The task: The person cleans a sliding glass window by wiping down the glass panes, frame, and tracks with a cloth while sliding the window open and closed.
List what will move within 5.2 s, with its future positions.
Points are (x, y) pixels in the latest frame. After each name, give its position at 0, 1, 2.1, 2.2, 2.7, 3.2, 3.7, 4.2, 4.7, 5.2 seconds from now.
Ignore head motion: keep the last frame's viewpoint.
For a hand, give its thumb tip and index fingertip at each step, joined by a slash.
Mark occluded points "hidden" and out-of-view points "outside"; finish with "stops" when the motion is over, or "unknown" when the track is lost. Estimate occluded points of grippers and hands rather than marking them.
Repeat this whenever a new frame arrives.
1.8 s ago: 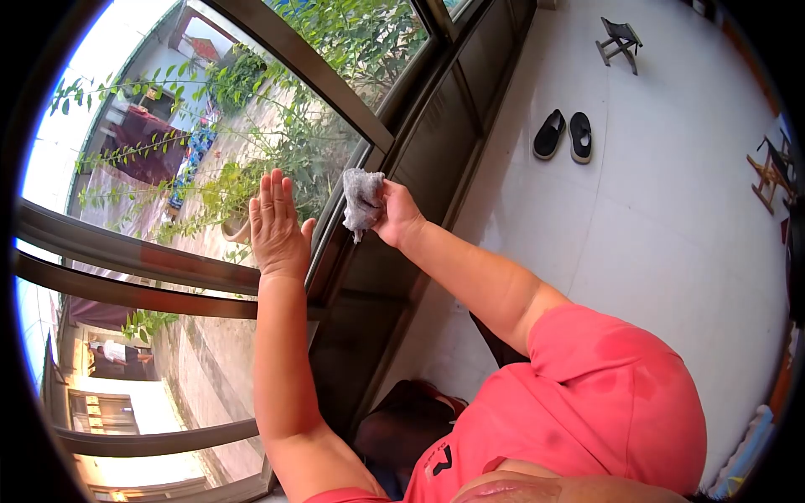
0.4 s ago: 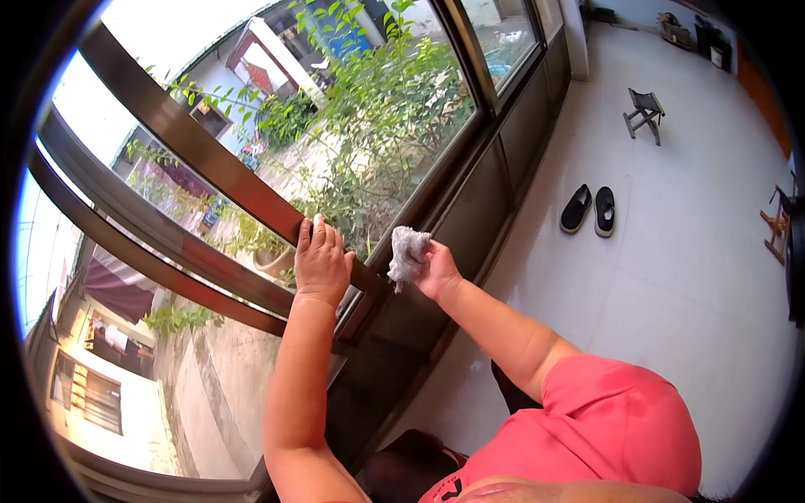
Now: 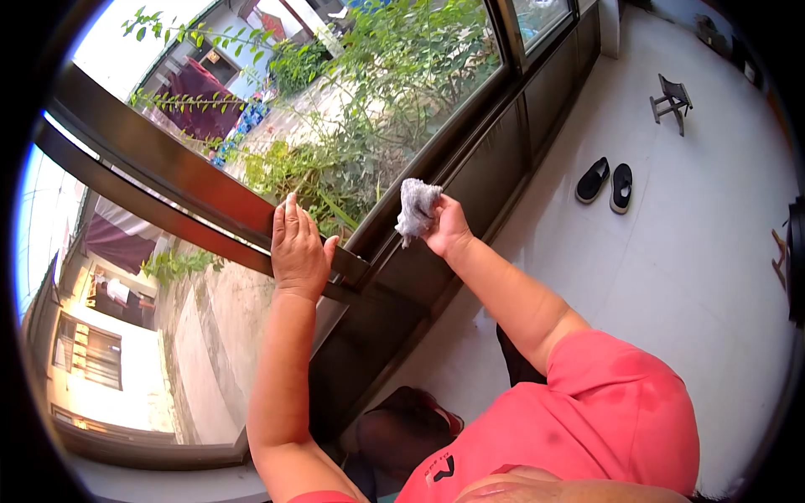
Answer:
gray cleaning cloth: (416, 209) (312, 170) (383, 32) (390, 22) (358, 37) (324, 56) (290, 78) (259, 58) (350, 177) (363, 206)
brown-framed sliding glass window pane: (163, 321) (179, 300) stops
left hand: (333, 236)/(302, 208) (395, 320)/(386, 304) (388, 310)/(382, 296) (389, 311)/(383, 296) (388, 309)/(383, 295) (388, 309)/(384, 296) stops
right hand: (431, 189)/(413, 189) (304, 199)/(293, 175) outside (342, 15)/outside outside (344, 12)/outside (302, 96)/(292, 83) (290, 59)/(278, 50) (362, 181)/(353, 177) (370, 220)/(363, 209)

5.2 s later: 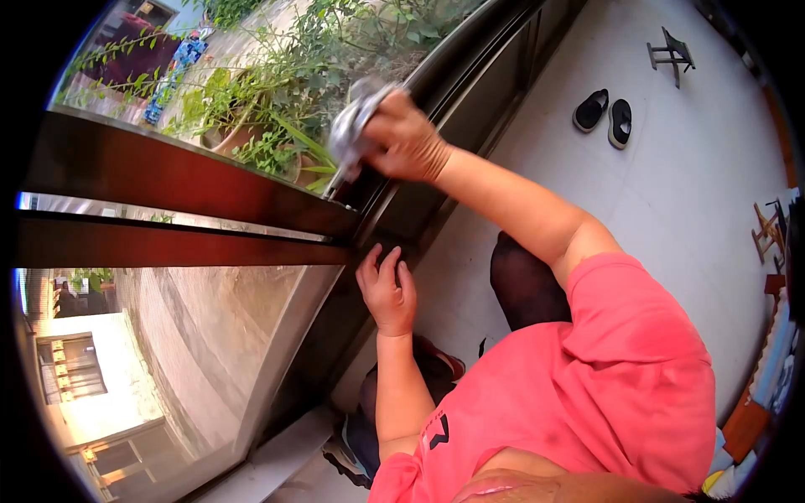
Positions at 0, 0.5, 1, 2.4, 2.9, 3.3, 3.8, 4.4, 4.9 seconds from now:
gray cleaning cloth: (357, 123) (370, 130) (386, 116) (390, 170) (384, 185) (491, 52) (399, 199) (402, 286) (399, 287)
left hand: (401, 265)/(397, 250) (399, 266)/(396, 251) (398, 267)/(394, 253) (384, 279)/(380, 267) (390, 272)/(385, 260) (393, 271)/(389, 260) (403, 276)/(395, 268) (363, 311)/(369, 285) (369, 307)/(369, 295)
right hand: (366, 144)/(359, 127) (384, 148)/(370, 137) (399, 131)/(387, 119) (401, 194)/(394, 184) (399, 208)/(397, 199) (487, 69)/(487, 58) (415, 203)/(404, 196) (410, 245)/(382, 263) (410, 249)/(389, 263)

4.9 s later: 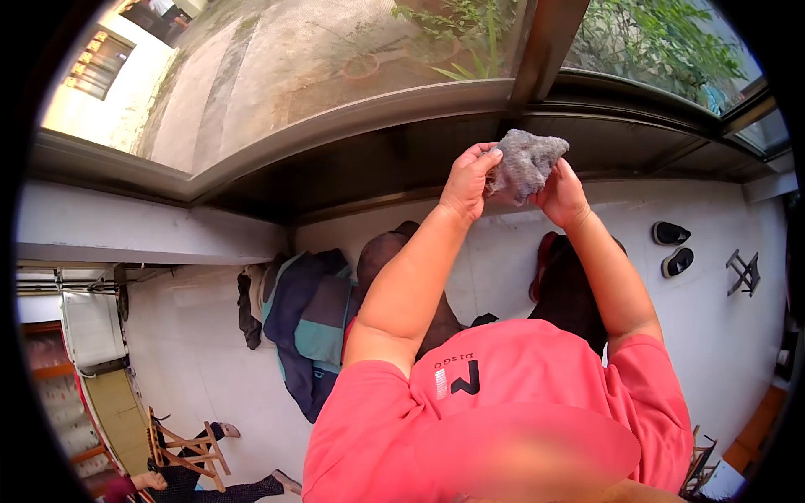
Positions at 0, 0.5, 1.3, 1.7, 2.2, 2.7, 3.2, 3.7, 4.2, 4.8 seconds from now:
gray cleaning cloth: (525, 165) (506, 165) (378, 122) (452, 37) (452, 39) (458, 102) (469, 99) (533, 71) (567, 127) (607, 131)
left hand: (500, 151)/(503, 146) (495, 153)/(498, 147) (331, 151)/(368, 136) (332, 148)/(365, 138) (338, 146)/(364, 138) (360, 128)/(370, 131) (367, 125)/(372, 128) (366, 124)/(374, 128) (375, 124)/(384, 130) (430, 127)/(431, 130)
right hand: (552, 153)/(526, 148) (510, 170)/(513, 141) (395, 131)/(389, 116) (441, 53)/(453, 31) (449, 60)/(463, 37) (468, 114)/(478, 100) (477, 113)/(490, 97) (531, 67)/(561, 56) (567, 121)/(576, 126) (598, 128)/(597, 129)

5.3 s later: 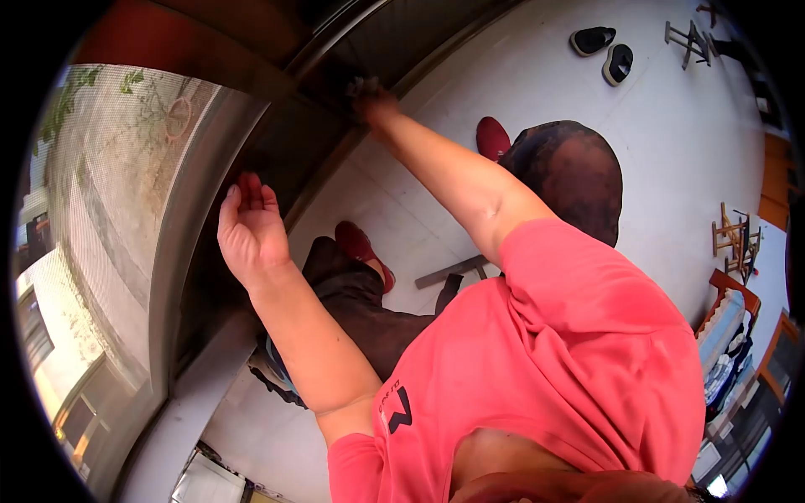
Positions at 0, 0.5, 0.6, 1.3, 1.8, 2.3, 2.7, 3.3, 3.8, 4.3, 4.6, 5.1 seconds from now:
gray cleaning cloth: (364, 89) (362, 100) (340, 123) (334, 129) (295, 139) (334, 148) (255, 199) (208, 310) (227, 273) (200, 298) (272, 168) (240, 176)
left hand: (230, 187)/(229, 180) (213, 232)/(209, 222) (207, 243)/(203, 234) (202, 261)/(199, 251) (197, 287)/(196, 272) (192, 321)/(191, 306) (198, 320)/(194, 308) (193, 299)/(188, 292) (192, 300)/(190, 284) (189, 297)/(183, 285) (190, 303)/(189, 296) (178, 301)/(182, 281)
right hand: (350, 91)/(357, 83) (349, 107)/(356, 97) (331, 125)/(337, 115) (326, 122)/(330, 113) (291, 136)/(296, 118) (322, 147)/(324, 142) (254, 203)/(248, 193) (203, 297)/(195, 286) (243, 248)/(224, 276) (202, 271)/(200, 258) (274, 157)/(269, 157) (243, 166)/(252, 134)

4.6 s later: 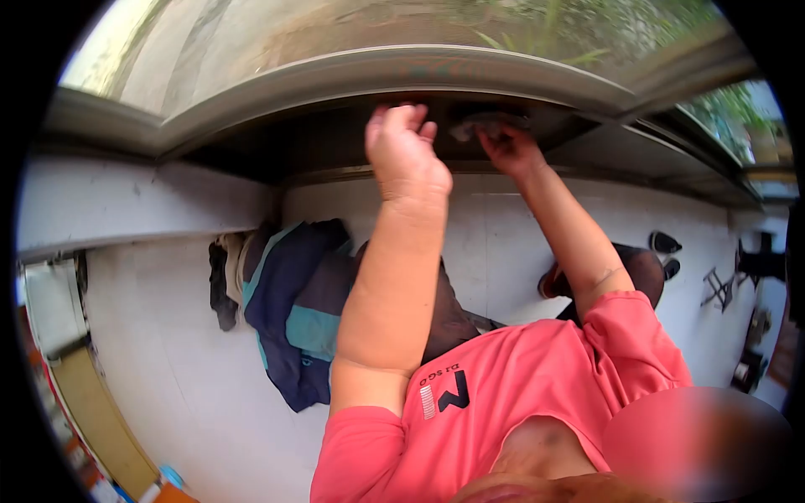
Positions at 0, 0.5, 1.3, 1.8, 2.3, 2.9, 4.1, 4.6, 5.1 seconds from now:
gray cleaning cloth: (487, 124) (595, 125) (579, 113) (365, 98) (164, 158) (341, 103) (598, 211) (702, 124) (658, 19)
left hand: (405, 105)/(399, 101) (384, 89)/(392, 88) (348, 107)/(383, 94) (268, 169)/(298, 136) (247, 199)/(268, 158) (231, 221)/(260, 174) (553, 161)/(550, 142) (460, 100)/(458, 95) (427, 91)/(429, 93)
right hand: (500, 122)/(493, 117) (615, 130)/(620, 125) (585, 130)/(603, 115) (390, 116)/(377, 95) (179, 172)/(180, 162) (371, 118)/(368, 107) (591, 189)/(568, 175) (697, 138)/(717, 129) (656, 40)/(654, 28)

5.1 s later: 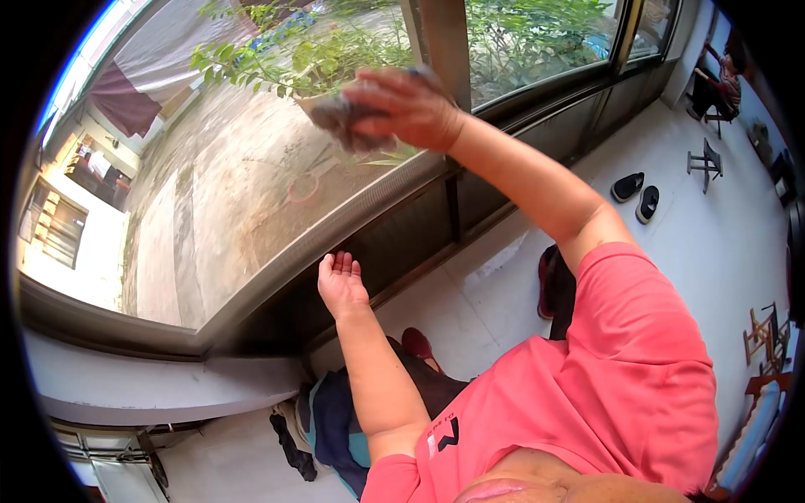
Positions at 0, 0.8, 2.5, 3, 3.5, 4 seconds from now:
gray cleaning cloth: (362, 116) (358, 28) hidden (157, 254) (152, 276) hidden
right hand: (377, 125)/(362, 128) (373, 76)/(363, 55) unknown

